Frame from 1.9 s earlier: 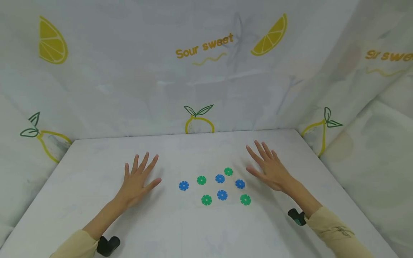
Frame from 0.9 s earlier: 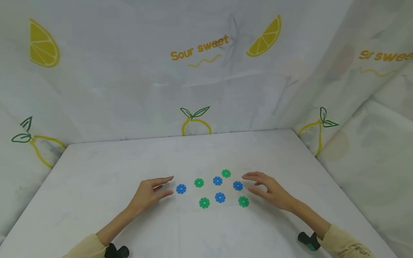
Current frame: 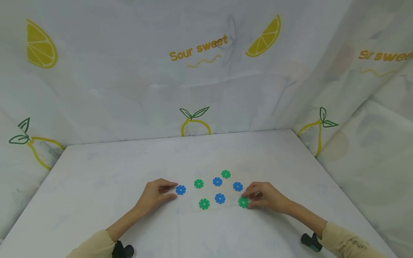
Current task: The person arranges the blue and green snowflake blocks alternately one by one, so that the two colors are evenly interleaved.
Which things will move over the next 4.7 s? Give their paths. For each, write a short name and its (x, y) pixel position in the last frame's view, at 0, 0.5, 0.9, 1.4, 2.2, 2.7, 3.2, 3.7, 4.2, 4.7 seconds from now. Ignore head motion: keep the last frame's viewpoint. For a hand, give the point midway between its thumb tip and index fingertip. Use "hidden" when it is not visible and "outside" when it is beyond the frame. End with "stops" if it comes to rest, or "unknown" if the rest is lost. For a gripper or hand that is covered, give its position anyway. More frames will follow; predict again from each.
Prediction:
blue snowflake block: (181, 190) (181, 190) (181, 190) (181, 186) (170, 178) (163, 167) (160, 159) stops
left hand: (181, 192) (184, 191) (186, 190) (186, 188) (173, 179) (166, 169) (163, 160) stops

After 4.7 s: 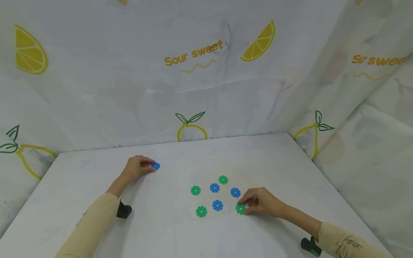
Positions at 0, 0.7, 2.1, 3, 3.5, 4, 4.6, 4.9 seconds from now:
green snowflake block: (241, 209) (241, 208) (238, 196) (209, 172) (195, 166) (186, 162) (172, 160) (166, 162)
right hand: (246, 210) (246, 209) (244, 198) (215, 175) (200, 168) (191, 163) (177, 161) (172, 162)

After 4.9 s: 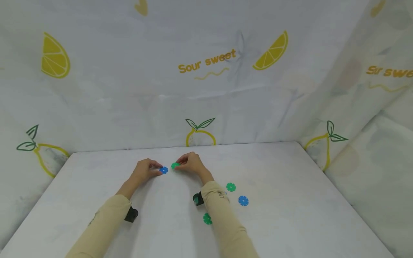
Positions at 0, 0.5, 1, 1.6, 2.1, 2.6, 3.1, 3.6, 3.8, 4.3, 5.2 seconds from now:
left hand: (166, 170) (166, 170) (166, 171) (167, 170) (173, 170) (177, 170) stops
right hand: (181, 167) (178, 169) (178, 170) (178, 170) (183, 156) (200, 160) (220, 180) (239, 199) (243, 198) (247, 197) (248, 201)

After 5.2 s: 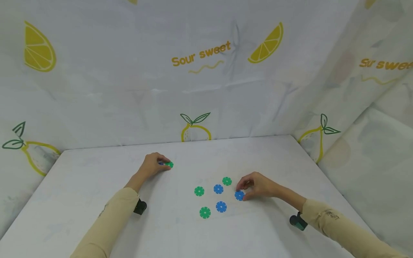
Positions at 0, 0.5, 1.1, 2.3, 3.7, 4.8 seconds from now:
blue snowflake block: (239, 195) (238, 187) (230, 172) (195, 157) (179, 162) (177, 163)
right hand: (244, 195) (241, 188) (236, 173) (198, 158) (182, 163) (183, 163)

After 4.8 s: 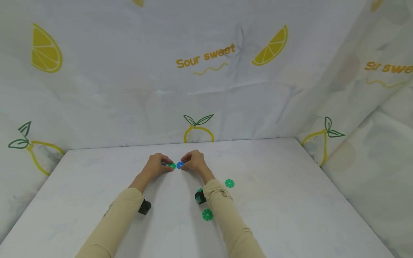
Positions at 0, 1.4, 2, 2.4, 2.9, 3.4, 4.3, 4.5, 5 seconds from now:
right hand: (186, 165) (198, 154) (217, 160) (222, 173) (211, 196) (212, 208) (211, 227) (215, 233) (214, 238)

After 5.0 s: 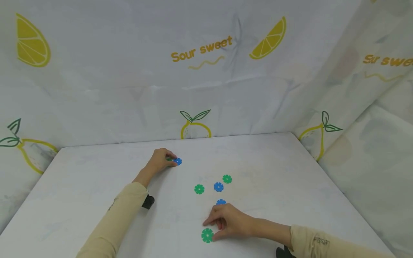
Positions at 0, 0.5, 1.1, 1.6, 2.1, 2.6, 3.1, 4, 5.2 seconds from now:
green snowflake block: (207, 235) (207, 235) (210, 229) (214, 207) (221, 188) (219, 173) (209, 164) (195, 155) (186, 160)
right hand: (212, 235) (212, 237) (216, 230) (221, 209) (229, 191) (226, 174) (216, 166) (201, 157) (192, 160)

